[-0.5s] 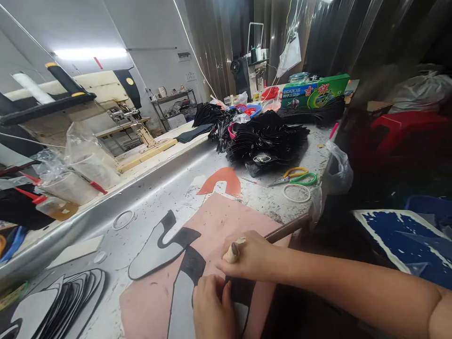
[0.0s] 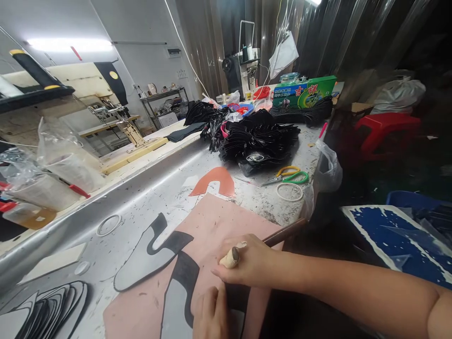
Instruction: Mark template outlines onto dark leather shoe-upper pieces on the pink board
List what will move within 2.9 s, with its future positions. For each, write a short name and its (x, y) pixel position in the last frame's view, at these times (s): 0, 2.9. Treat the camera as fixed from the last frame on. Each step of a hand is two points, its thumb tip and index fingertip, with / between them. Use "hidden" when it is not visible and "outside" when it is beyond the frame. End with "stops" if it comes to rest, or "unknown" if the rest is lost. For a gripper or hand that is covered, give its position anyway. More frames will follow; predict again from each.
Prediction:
cream-handled marking tool: (231, 258) (207, 280)
grey and black shoe-upper piece: (187, 303) (201, 335)
left hand: (213, 305)/(222, 282) (206, 330)/(210, 316)
right hand: (216, 267)/(232, 271) (186, 302)/(195, 299)

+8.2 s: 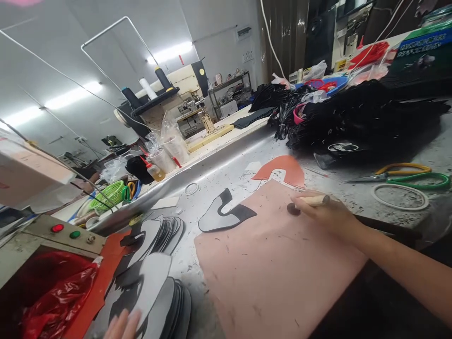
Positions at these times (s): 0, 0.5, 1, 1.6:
cream-handled marking tool: (309, 202) (308, 204) (305, 202) (290, 225)
grey and black shoe-upper piece: (220, 216) (220, 210) (232, 224) (249, 246)
right hand: (295, 199)/(299, 208) (295, 199)/(298, 209) (292, 201)/(292, 206) (275, 226)/(288, 235)

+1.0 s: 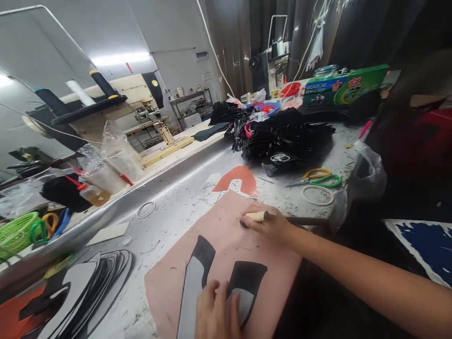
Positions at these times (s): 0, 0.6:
cream-handled marking tool: (255, 218) (244, 244)
grey and black shoe-upper piece: (189, 254) (207, 278)
right hand: (244, 219)/(245, 224) (231, 248)/(243, 255)

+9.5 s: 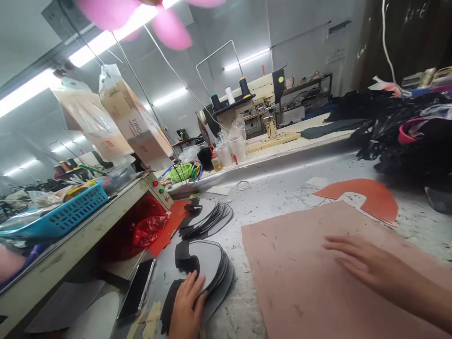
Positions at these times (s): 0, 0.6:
grey and black shoe-upper piece: (201, 268) (207, 279)

